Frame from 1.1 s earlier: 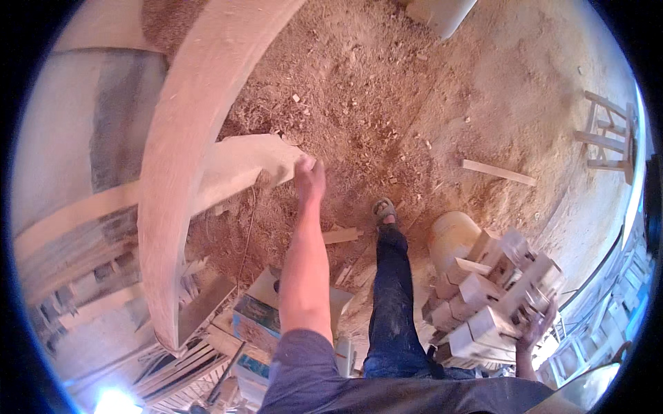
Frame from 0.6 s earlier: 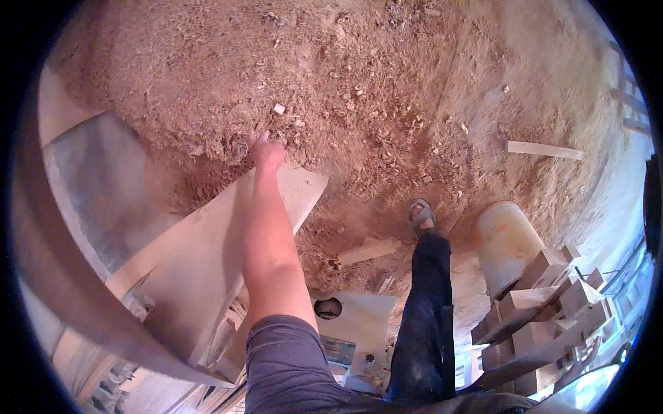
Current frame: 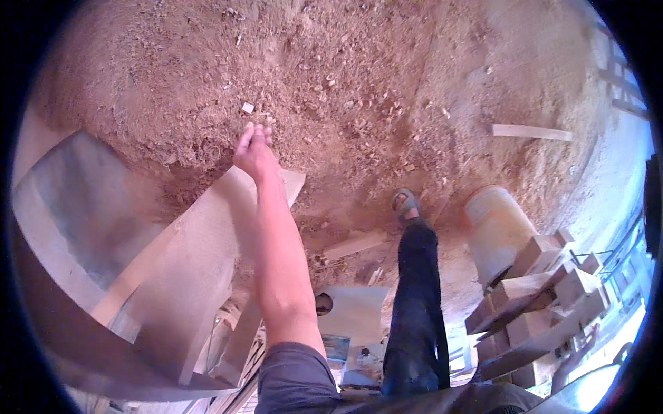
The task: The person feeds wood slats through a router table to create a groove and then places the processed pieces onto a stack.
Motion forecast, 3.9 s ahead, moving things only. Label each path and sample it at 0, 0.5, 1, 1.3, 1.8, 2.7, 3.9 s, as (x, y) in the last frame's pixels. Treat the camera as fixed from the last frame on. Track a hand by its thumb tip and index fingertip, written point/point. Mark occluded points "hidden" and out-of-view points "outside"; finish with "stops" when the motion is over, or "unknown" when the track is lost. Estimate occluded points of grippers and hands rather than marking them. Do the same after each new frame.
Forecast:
small wood chip: (263, 122) (397, 320) hidden hidden outside (531, 383) (544, 363)
left hand: (260, 128)/(255, 124) (407, 334)/(317, 302) unknown
right hand: (576, 342)/(597, 330) (575, 332)/(590, 313) (572, 311)/(595, 297) outside (519, 411)/(521, 407) (526, 387)/(528, 383) (546, 363)/(543, 363)

